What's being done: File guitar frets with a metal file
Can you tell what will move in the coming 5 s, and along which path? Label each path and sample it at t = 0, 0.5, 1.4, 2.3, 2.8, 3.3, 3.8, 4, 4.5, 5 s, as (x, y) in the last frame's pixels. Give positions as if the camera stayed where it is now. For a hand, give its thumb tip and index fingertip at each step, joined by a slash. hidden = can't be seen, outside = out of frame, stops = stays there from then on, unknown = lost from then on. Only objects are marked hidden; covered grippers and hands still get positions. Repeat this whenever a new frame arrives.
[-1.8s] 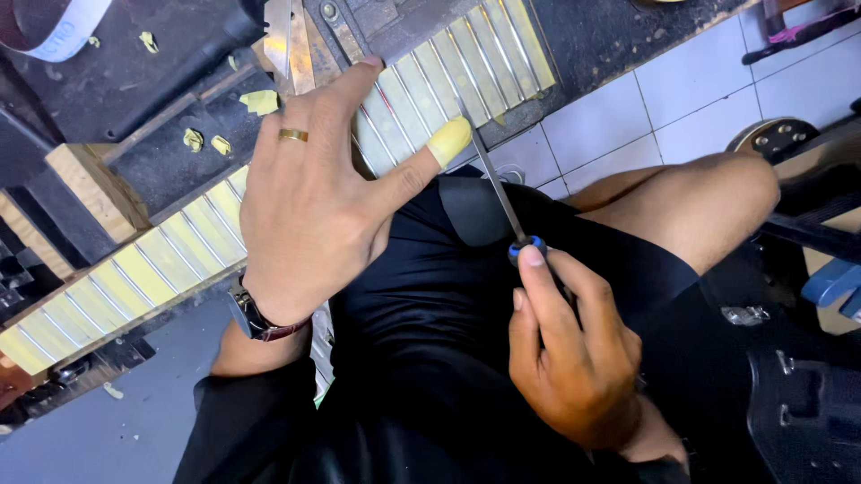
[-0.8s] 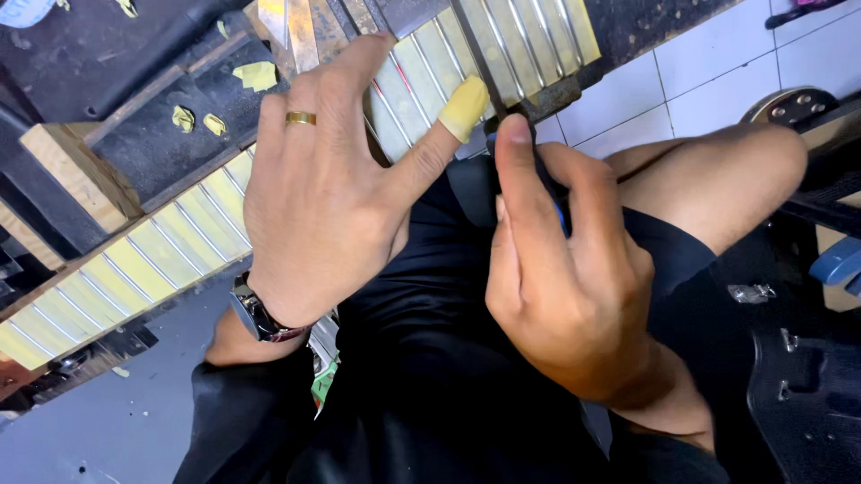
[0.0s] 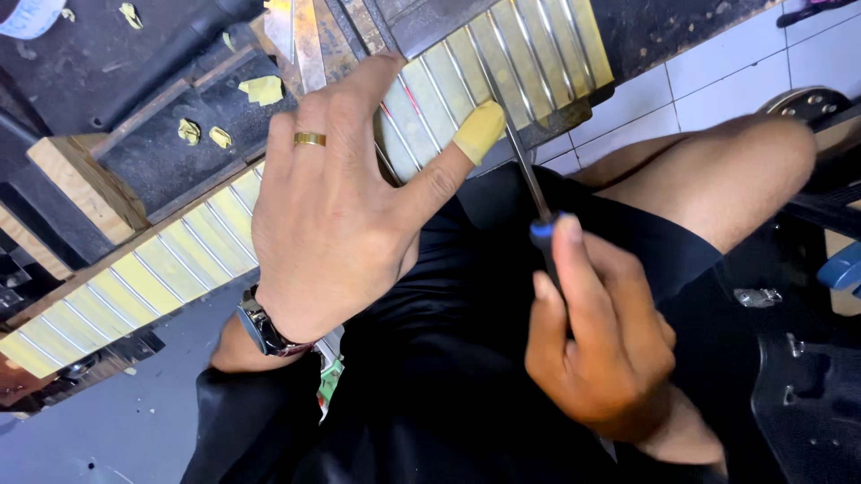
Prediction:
metal file with black and blue handle: (531, 186) (520, 154) (551, 237) (512, 132) (506, 122) (509, 135) (493, 102) (549, 236) (551, 240) (537, 229)
left hand: (419, 137)/(487, 110) (415, 134)/(485, 106) (392, 148)/(490, 134) (384, 149)/(481, 109) (414, 150)/(480, 112) (403, 145)/(487, 124) (406, 159)/(478, 118) (417, 165)/(468, 139) (401, 152)/(482, 122) (409, 159)/(487, 133)
right hand: (546, 273)/(568, 228) (539, 252)/(558, 197) (562, 303)/(582, 274) (536, 240)/(545, 176) (533, 235)/(535, 170) (543, 234)/(525, 196) (527, 229)/(536, 164) (550, 302)/(571, 262) (552, 303)/(572, 268) (549, 298)/(558, 262)

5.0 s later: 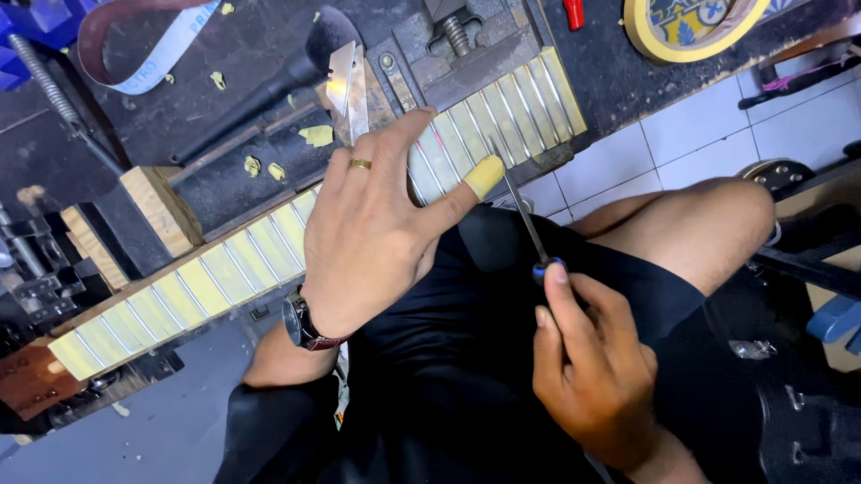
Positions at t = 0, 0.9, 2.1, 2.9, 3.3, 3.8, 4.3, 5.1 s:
metal file with black and blue handle: (535, 242) (544, 232) (537, 187) (517, 143) (522, 160) (544, 212) (548, 220) (557, 240)
left hand: (432, 185)/(495, 164) (415, 181)/(499, 145) (413, 181)/(502, 152) (435, 178)/(501, 152) (435, 176)/(499, 148) (433, 179)/(501, 161) (445, 178)/(499, 157) (460, 180)/(496, 180)
right hand: (547, 302)/(553, 267) (554, 294)/(567, 252) (563, 256)/(558, 213) (544, 221)/(538, 171) (551, 242)/(550, 195) (576, 282)/(581, 237) (589, 280)/(584, 230) (583, 309)/(582, 252)

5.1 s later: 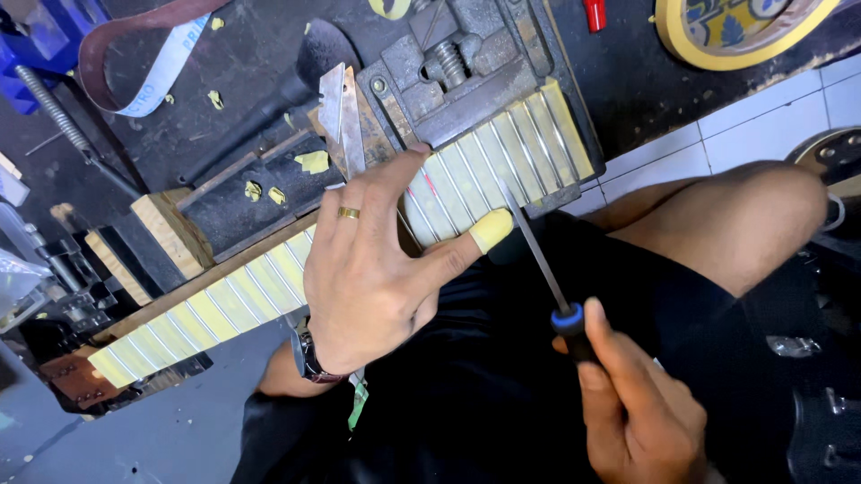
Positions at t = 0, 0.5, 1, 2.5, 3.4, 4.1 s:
metal file with black and blue handle: (556, 288) (554, 290) (538, 246) (554, 302) (558, 301) (616, 245)
left hand: (451, 227)/(489, 227) (448, 226)/(488, 211) (423, 224)/(483, 229) (421, 221)/(490, 209) (429, 217)/(496, 207) (483, 277)/(496, 256)
right hand: (579, 365)/(581, 304) (574, 359)/(582, 308) (576, 328)/(579, 267) (567, 361)/(580, 318) (565, 353)/(583, 316) (624, 321)/(655, 272)

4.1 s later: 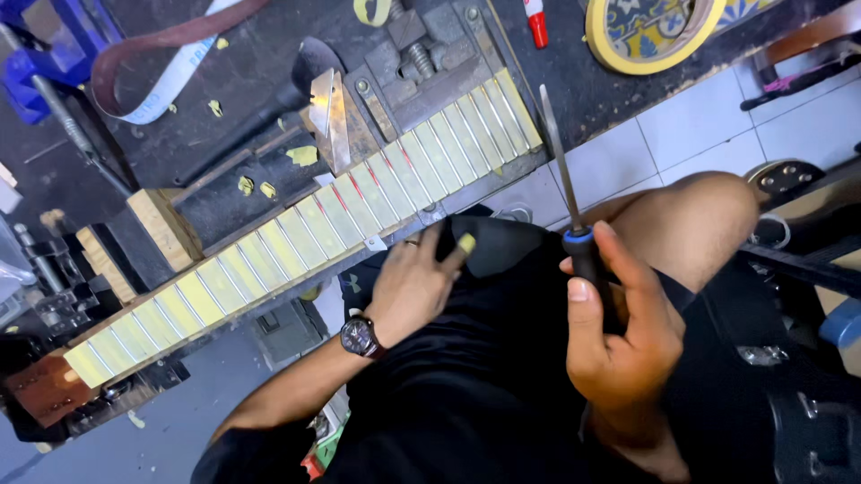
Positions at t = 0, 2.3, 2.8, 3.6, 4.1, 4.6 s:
metal file with black and blue handle: (572, 208) hidden hidden (565, 235) (495, 258) (496, 252)
left hand: (462, 273)/(473, 253) (414, 176)/(406, 154) (415, 174)/(401, 156) (407, 178)/(398, 166) (419, 200)/(417, 200) (428, 202)/(437, 180)
right hand: (584, 276)/(606, 229) outside unknown

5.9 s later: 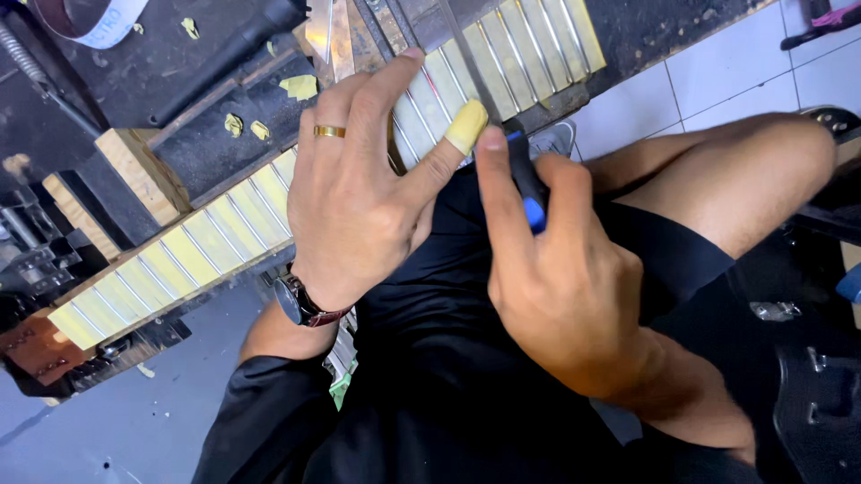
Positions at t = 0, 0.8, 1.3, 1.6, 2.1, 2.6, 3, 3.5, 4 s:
metal file with black and blue handle: (490, 110) (528, 193) (515, 152) (538, 204) (524, 173) (539, 209) (516, 153) (523, 182) (518, 158)
right hand: (538, 223)/(500, 160) (541, 270)/(550, 226) (537, 246)/(551, 190) (548, 271)/(564, 217) (538, 251)/(555, 196) (550, 281)/(565, 233) (536, 235)/(541, 179) (544, 253)/(548, 202) (543, 241)/(546, 190)

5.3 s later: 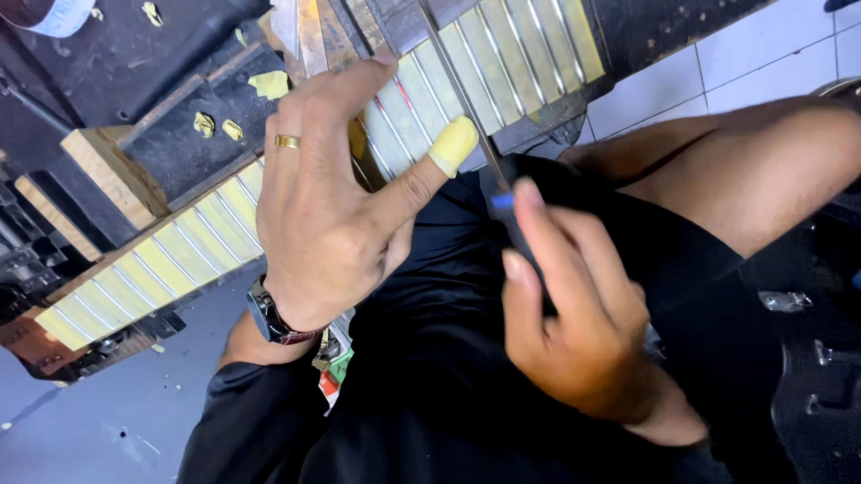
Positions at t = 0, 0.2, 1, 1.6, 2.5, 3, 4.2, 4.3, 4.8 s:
metal file with black and blue handle: (492, 164) (526, 229) (534, 222) (518, 204) (538, 234) (542, 246) (492, 143) (504, 173) (515, 174)
left hand: (441, 148)/(460, 118) (449, 154)/(398, 87) (422, 143)/(464, 125) (413, 146)/(463, 119) (444, 155)/(446, 112) (436, 151)/(453, 114) (441, 151)/(458, 142) (424, 142)/(465, 141) (435, 152)/(466, 144)
right hand: (523, 263)/(525, 203) (536, 297)/(552, 251) (565, 300)/(569, 244) (531, 281)/(546, 228) (563, 305)/(567, 240) (565, 310)/(573, 248) (537, 257)/(539, 199) (541, 265)/(545, 205) (551, 260)/(555, 198)

